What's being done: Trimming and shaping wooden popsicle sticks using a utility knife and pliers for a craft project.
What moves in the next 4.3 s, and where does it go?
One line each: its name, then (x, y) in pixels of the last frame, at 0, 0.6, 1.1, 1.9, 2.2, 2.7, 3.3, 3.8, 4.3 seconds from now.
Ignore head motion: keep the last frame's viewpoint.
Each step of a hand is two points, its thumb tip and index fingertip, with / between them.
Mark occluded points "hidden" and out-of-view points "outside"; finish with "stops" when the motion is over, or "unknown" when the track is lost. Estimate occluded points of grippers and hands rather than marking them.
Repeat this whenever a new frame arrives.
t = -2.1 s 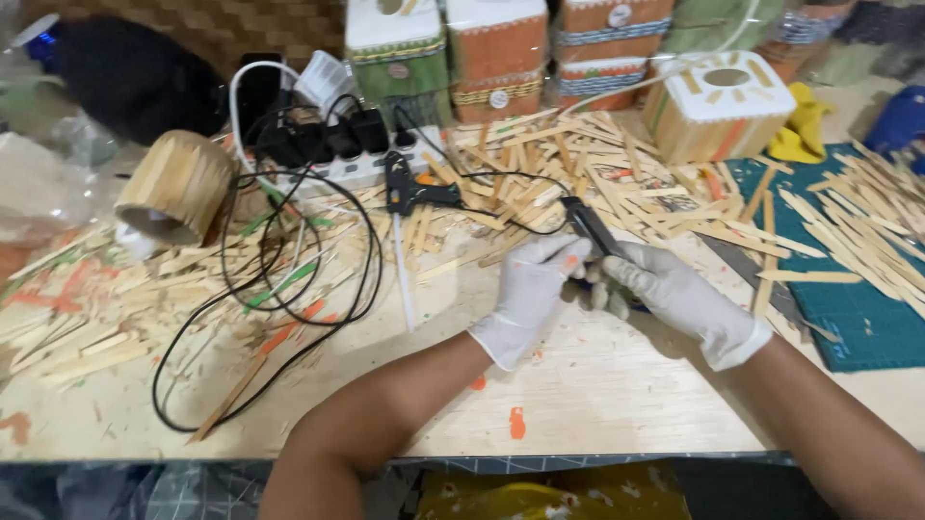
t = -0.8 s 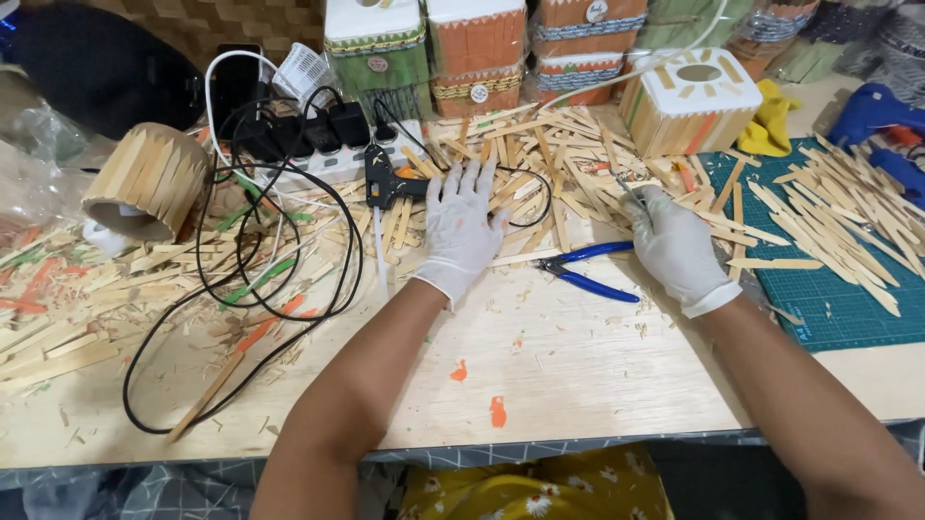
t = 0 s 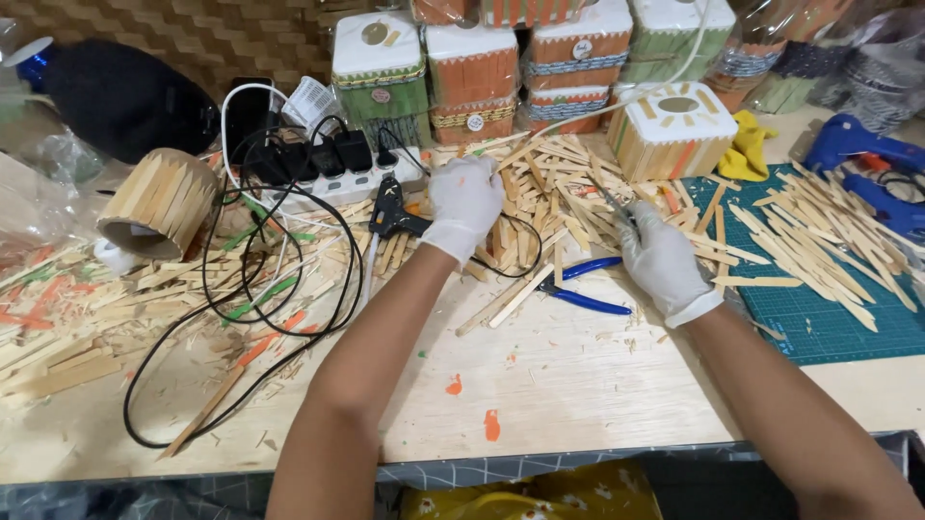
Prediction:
utility knife: (619, 208) (617, 206) (591, 228) (591, 232) (585, 233) (582, 235) (583, 241) (576, 250) (599, 220)
popsicle stick with pointed tips: hidden (530, 132) (539, 237) (540, 255) (539, 256) (539, 259) (544, 278) (545, 301) (555, 303)
left hand: (494, 179)/(490, 179) (520, 139)/(519, 140) (528, 214)/(539, 215) (549, 226)/(559, 239) (550, 226)/(559, 241) (549, 227)/(560, 242) (556, 244)/(560, 259) (553, 264)/(551, 274) (553, 268)/(558, 290)
right hand: (614, 227)/(618, 215) (618, 228)/(623, 214) (588, 243)/(592, 235) (589, 247)/(603, 239) (588, 248)/(600, 240) (584, 249)/(598, 243) (581, 253)/(600, 244) (571, 262)/(595, 249) (598, 235)/(620, 226)

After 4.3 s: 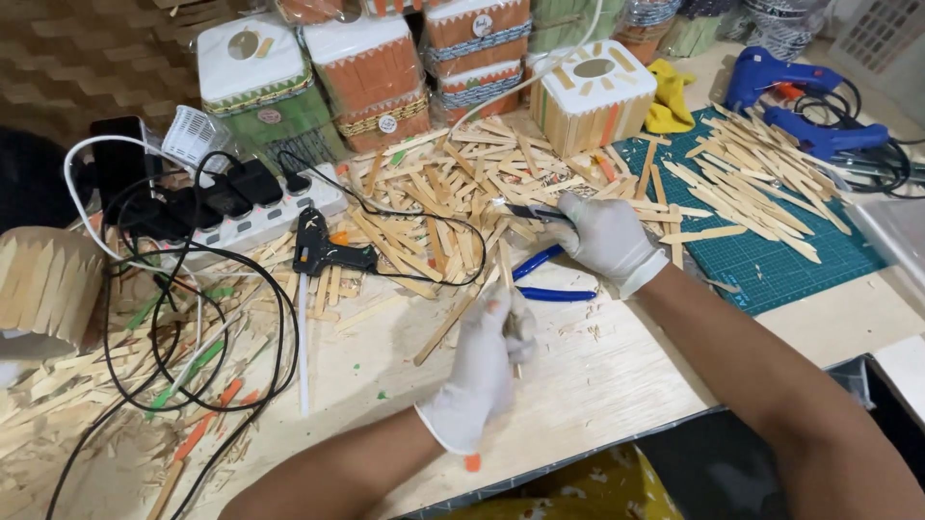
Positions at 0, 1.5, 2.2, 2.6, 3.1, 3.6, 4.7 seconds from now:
utility knife: (543, 215) (519, 260) (539, 224) (522, 248) (523, 250) (533, 263) (549, 217)
popsicle stick with pointed tips: (515, 326) (506, 321) (496, 277) (501, 292) (504, 304) (514, 327) (502, 298)
left hand: (504, 288)/(514, 312) (505, 282)/(506, 295) (488, 252)/(519, 254) (501, 260)/(509, 249) (504, 260)/(519, 269) (517, 283)/(518, 298) (497, 268)/(512, 289)
right hand: (545, 232)/(566, 216) (516, 271)/(541, 252) (543, 238)/(561, 231) (528, 262)/(549, 248) (528, 267)/(548, 250) (534, 279)/(551, 251) (551, 235)/(570, 224)

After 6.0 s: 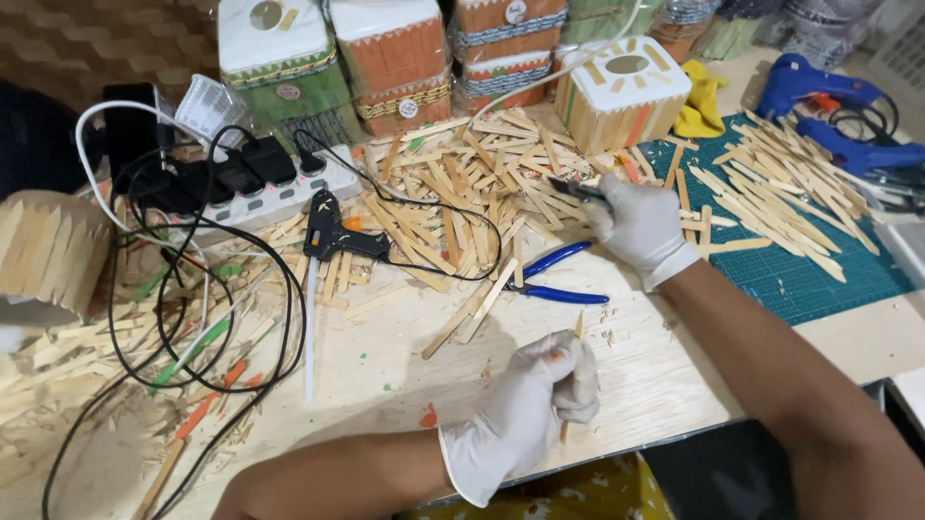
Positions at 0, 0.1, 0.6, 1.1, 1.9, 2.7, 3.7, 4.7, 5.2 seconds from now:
utility knife: (584, 192) (588, 199) (591, 203) (590, 232) (583, 276) (570, 212) (556, 234) (565, 254) (596, 189)
popsicle stick with pointed tips: (572, 376) (555, 345) (534, 293) (542, 282) (518, 252) (530, 244) (527, 279) (541, 311) (570, 343)
left hand: (582, 346)/(580, 388) (556, 308)/(570, 353) (530, 275)/(553, 279) (539, 283)/(548, 273) (519, 234)/(532, 238) (533, 251)/(538, 237) (536, 254)/(546, 265) (551, 282)/(554, 299) (575, 333)/(571, 366)
right hand: (585, 199)/(605, 209) (590, 212)/(609, 213) (595, 213)/(595, 223) (541, 248)/(554, 240) (549, 258)/(550, 249) (576, 227)/(577, 224) (566, 252)/(571, 233) (571, 271)/(577, 245) (609, 189)/(606, 205)

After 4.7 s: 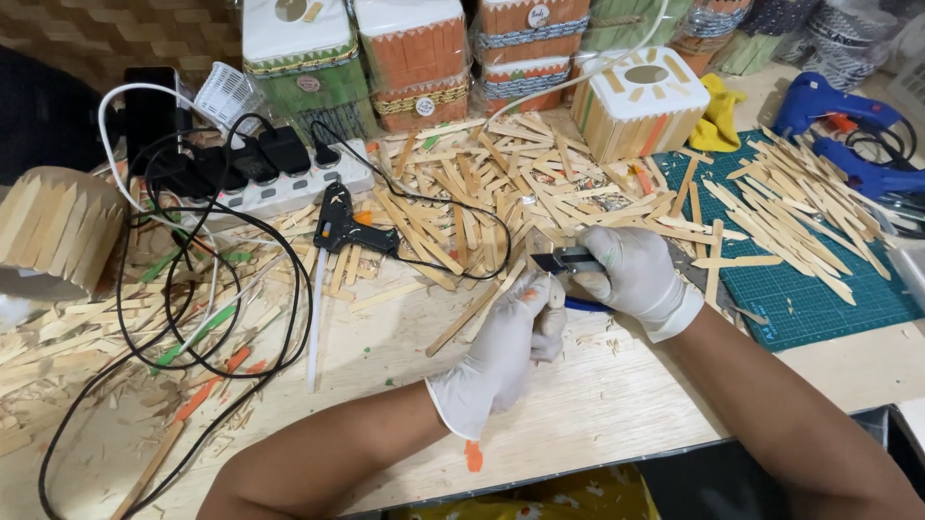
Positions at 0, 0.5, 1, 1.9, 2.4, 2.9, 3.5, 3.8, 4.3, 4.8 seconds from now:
utility knife: (571, 260) (604, 198) (589, 229) (563, 254) (567, 267) (581, 218) (584, 218) (591, 225) (570, 258) (569, 269)
popsicle stick with pointed tips: (543, 315) (572, 347) (526, 265) (530, 295) (537, 330) (550, 346) (538, 297) (530, 286) (534, 309) (542, 331)
left hand: (555, 286)/(557, 304) (577, 338)/(571, 370) (519, 253)/(543, 262) (541, 268)/(554, 277) (548, 288)/(557, 300) (556, 323)/(566, 339) (534, 274)/(551, 280) (537, 268)/(543, 266) (546, 271)/(553, 268) (549, 290)/(563, 297)
right hand: (575, 277)/(583, 252) (617, 198)/(614, 214) (596, 244)/(600, 236) (568, 271)/(580, 253) (570, 282)/(588, 254) (586, 232)/(606, 222) (589, 234)/(607, 225) (597, 243)/(608, 231) (577, 273)/(581, 255) (572, 281)/(587, 262)

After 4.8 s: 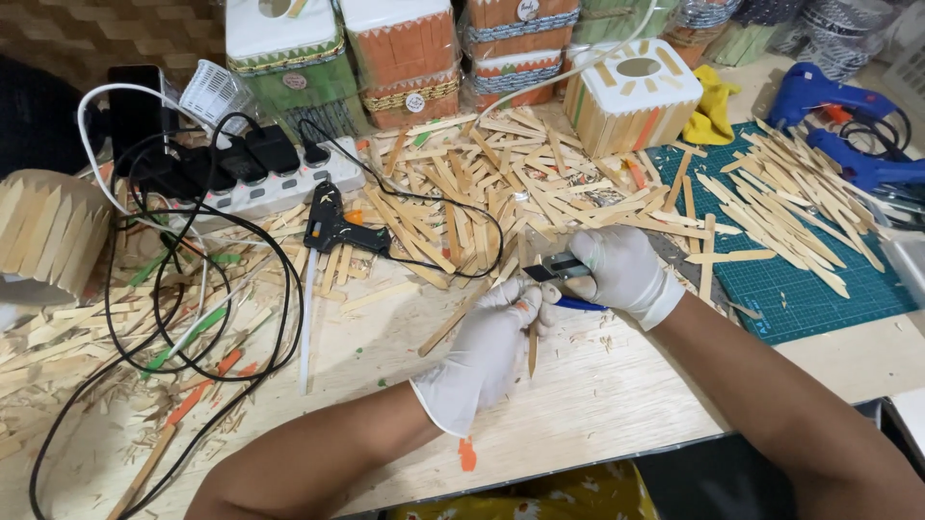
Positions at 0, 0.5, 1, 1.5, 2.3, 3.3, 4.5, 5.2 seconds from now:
utility knife: (561, 266) (586, 209) (607, 211) (594, 224) (651, 164) (811, 167) (736, 220) (787, 238)
popsicle stick with pointed tips: (533, 329) (541, 320) (535, 294) (535, 300) (584, 202) (767, 235) hidden hidden
left hand: (540, 288)/(555, 294) (556, 297)/(570, 304) (555, 275)/(550, 260) (555, 277)/(549, 267) (491, 261)/(529, 258) (497, 264)/(530, 267) stops
right hand: (564, 279)/(579, 258) (588, 226)/(603, 219) (597, 223)/(585, 230) (534, 261)/(546, 252) (599, 187)/(606, 190) (793, 194)/(796, 189) (708, 231)/(739, 226) (738, 257)/(753, 239)

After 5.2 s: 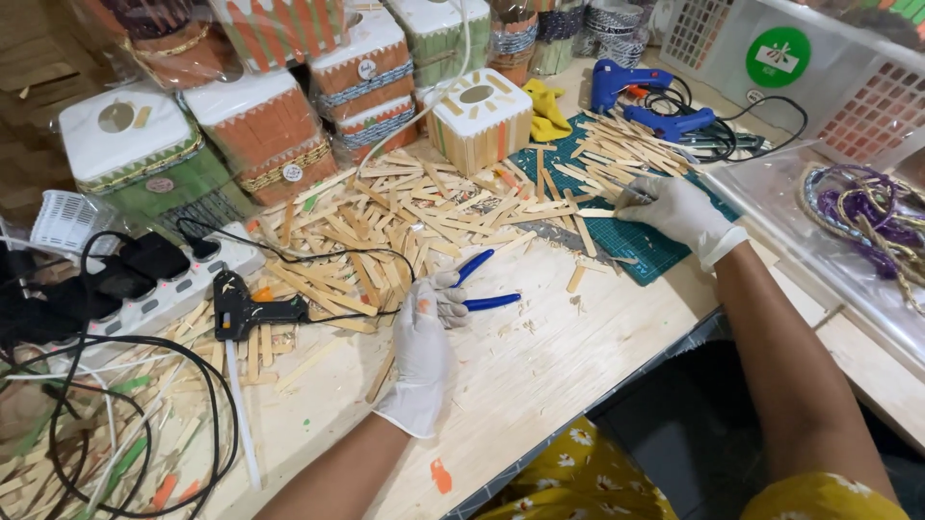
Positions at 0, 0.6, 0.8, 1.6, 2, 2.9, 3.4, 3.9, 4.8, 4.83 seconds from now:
utility knife: (636, 192) (559, 205) (524, 234) (560, 193) (551, 185) (530, 175) (495, 209) (486, 220) (440, 214) (436, 217)
blue-handled pliers: (473, 287) (473, 287) (473, 287) (473, 287) (473, 287) (457, 280) (452, 277) (454, 280) (442, 293) (442, 293)
left hand: (419, 289)/(451, 279) (421, 286)/(453, 277) (424, 285)/(454, 278) (485, 309)/(484, 268) (494, 312)/(488, 282) (489, 319)/(479, 285) (479, 313)/(455, 276) (468, 301)/(454, 279) (382, 250)/(384, 248) (382, 251)/(383, 249)
right hand: (608, 218)/(614, 200) (553, 224)/(557, 201) (510, 253)/(510, 226) (568, 213)/(568, 195) (554, 208)/(560, 189) (534, 194)/(558, 196) (502, 231)/(512, 226) (486, 246)/(491, 235) (447, 240)/(439, 247) (443, 245)/(435, 249)

